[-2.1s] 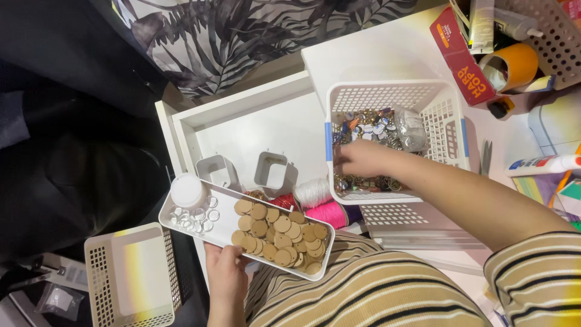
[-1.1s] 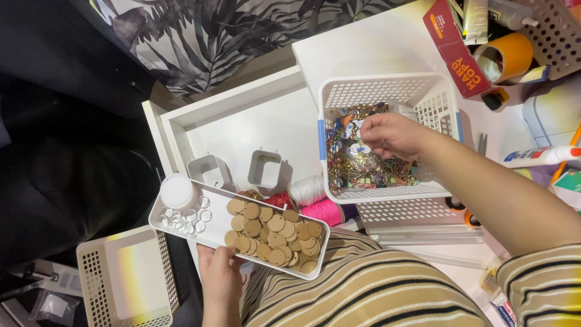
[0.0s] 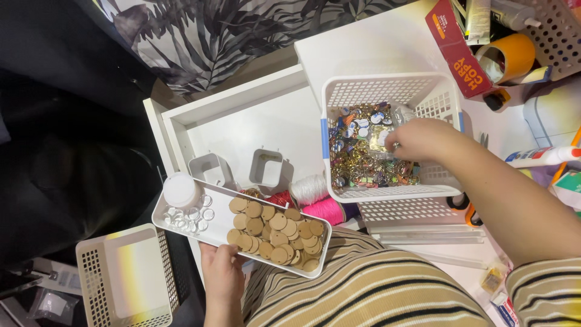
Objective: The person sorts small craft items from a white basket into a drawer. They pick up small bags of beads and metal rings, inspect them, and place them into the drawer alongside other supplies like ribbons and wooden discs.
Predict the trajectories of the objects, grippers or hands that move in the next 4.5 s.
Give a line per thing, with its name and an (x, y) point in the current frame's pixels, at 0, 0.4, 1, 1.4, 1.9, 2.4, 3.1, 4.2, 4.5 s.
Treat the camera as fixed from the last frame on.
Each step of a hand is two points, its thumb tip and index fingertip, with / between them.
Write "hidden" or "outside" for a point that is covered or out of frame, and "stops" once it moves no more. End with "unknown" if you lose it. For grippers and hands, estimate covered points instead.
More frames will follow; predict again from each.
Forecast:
long white tray of wooden discs: (241, 226) (240, 229) (252, 224) (273, 220) (276, 225) (274, 222) (246, 224) stops
clear bag of silver metal rings: (404, 115) (404, 115) (404, 115) (404, 115) (404, 115) (404, 115) (395, 123) (349, 111) (347, 114)
small clear bag of gold findings: (379, 138) (379, 138) (379, 138) (379, 138) (379, 138) (379, 138) (379, 138) (379, 138) (367, 141)
left hand: (233, 247)/(213, 218) (233, 251)/(215, 222) (241, 239)/(228, 216) (258, 235)/(243, 219) (263, 228)/(254, 217) (256, 230)/(243, 215) (240, 247)/(222, 223) (238, 253)/(221, 229) (240, 250)/(222, 222)
right hand: (400, 151)/(391, 153) (363, 144)/(362, 143) (374, 150)/(377, 146) (257, 220)/(258, 214) (188, 220)/(198, 211) (237, 234)/(246, 235) (390, 145)/(394, 104) (371, 123)/(367, 112) (386, 161)/(374, 147)

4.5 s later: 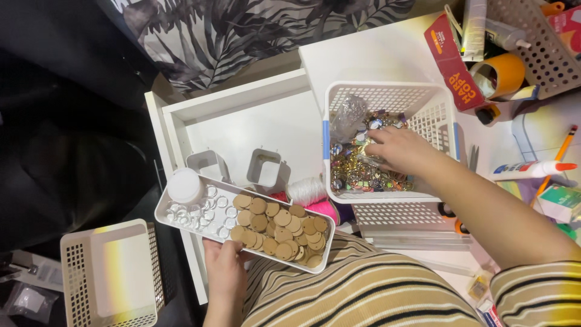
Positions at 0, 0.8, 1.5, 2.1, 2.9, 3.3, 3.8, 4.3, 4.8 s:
small clear bag of gold findings: (366, 145) (397, 138) hidden hidden hidden hidden hidden hidden hidden
handful of clear glass cabochons: hidden hidden hidden hidden (393, 134) hidden hidden hidden (407, 132)
left hand: (238, 245)/(220, 217) (235, 246)/(218, 220) (232, 252)/(209, 222) (234, 252)/(213, 221) stops
right hand: (383, 166)/(373, 152) (406, 134)/(395, 128) (377, 161)/(382, 158) (371, 145)/(379, 148) (388, 126)/(385, 124) (367, 136)/(370, 135) (376, 137)/(382, 138) (372, 145)/(371, 134) (417, 106)/(408, 123)

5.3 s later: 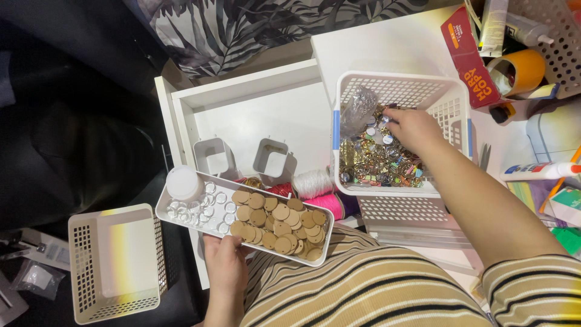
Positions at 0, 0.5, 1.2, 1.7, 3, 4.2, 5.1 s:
long white tray of wooden discs: (244, 216) (244, 216) (244, 215) (245, 216) (247, 219) (247, 216) (274, 210)
handful of clear glass cabochons: hidden hidden (407, 134) (417, 121) (426, 121) (417, 133) (241, 199)
left hand: (238, 240)/(221, 212) (238, 239)/(222, 211) (237, 238)/(218, 210) (239, 239)/(220, 209) (240, 240)/(227, 214) (241, 237)/(232, 212) (257, 227)/(244, 212)
right hand: (390, 123)/(385, 112) (379, 129)/(381, 126) (393, 111)/(398, 123) (411, 106)/(412, 110) (417, 105)/(417, 112) (411, 114)/(401, 122) (239, 191)/(223, 185)

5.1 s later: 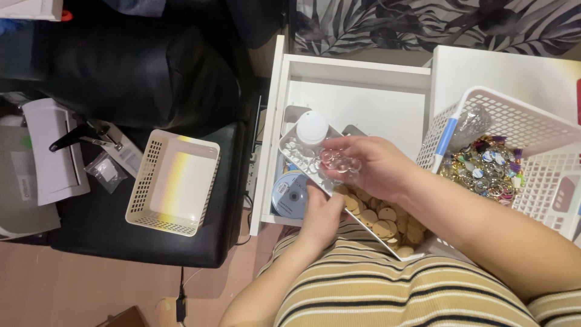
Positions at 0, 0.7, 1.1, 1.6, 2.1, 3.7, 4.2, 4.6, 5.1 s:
long white tray of wooden discs: (352, 189) (352, 189) (337, 186) (305, 177) (310, 180) (364, 103) (353, 98) (339, 100) (337, 99)
handful of clear glass cabochons: (340, 163) (327, 165) (316, 164) (287, 162) (292, 162) (335, 101) (330, 96) (318, 98) (319, 97)
left hand: (331, 198)/(322, 180) (340, 196)/(329, 178) (340, 192)/(329, 164) (309, 194)/(294, 163) (315, 194)/(300, 161) (358, 114)/(347, 113) (352, 107)/(338, 106) (340, 113)/(331, 111) (342, 97)/(327, 81)
right hand: (345, 155)/(325, 146) (359, 137)/(328, 133) (389, 171)/(371, 151) (514, 161)/(508, 150) (492, 168)/(486, 161) (475, 202)/(472, 194) (480, 198)/(474, 192) (480, 195)/(473, 191) (474, 194)/(468, 188)

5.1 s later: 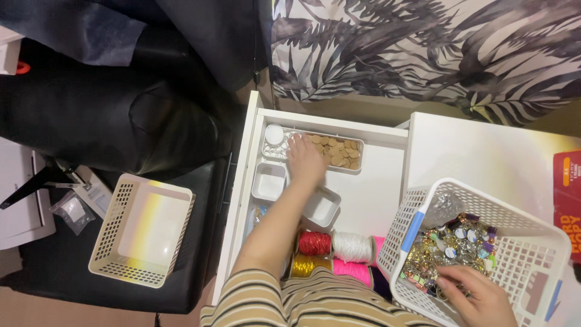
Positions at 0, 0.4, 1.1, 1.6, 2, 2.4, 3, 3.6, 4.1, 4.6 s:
clear bag of silver metal rings: (442, 208) (442, 208) (442, 208) (442, 208) (440, 212) (433, 216) (524, 299) outside outside outside
left hand: (316, 154)/(301, 135) (289, 165)/(283, 150) (286, 157)/(283, 143) (287, 160)/(283, 145) (294, 220)/(289, 200) (280, 253)/(280, 231) (307, 290)/(312, 265) (322, 326)/(329, 301) outside/(326, 324) outside
right hand: (439, 284)/(435, 273) (436, 284)/(432, 273) (435, 282)/(431, 273) (450, 281)/(448, 268) (449, 236)/(441, 221) (452, 228)/(448, 209) (524, 320)/(545, 302) outside (486, 312)/(481, 288) (432, 252)/(435, 254)

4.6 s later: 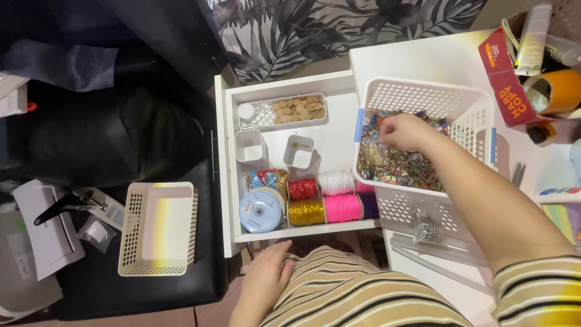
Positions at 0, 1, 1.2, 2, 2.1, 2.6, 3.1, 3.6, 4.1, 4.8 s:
small clear bag of gold findings: (374, 141) (358, 224) (349, 215) (329, 209) (335, 210) (348, 207) (347, 214) (353, 213) (349, 201) (341, 207)
left hand: (291, 263)/(290, 243) (350, 225)/(369, 220) (342, 208)/(366, 211) (328, 202)/(341, 200) (333, 204)/(343, 202) (343, 210)/(340, 203) (345, 206)/(347, 203) (347, 206)/(353, 205) (351, 205)/(351, 207) (339, 207)/(341, 189)
right hand: (381, 142)/(384, 143) (375, 222)/(371, 218) (373, 209)/(368, 201) (340, 200)/(335, 197) (344, 202)/(339, 200) (358, 211)/(361, 202) (360, 217)/(361, 192) (366, 216)/(370, 189) (358, 216)/(361, 187) (356, 217)/(356, 194)

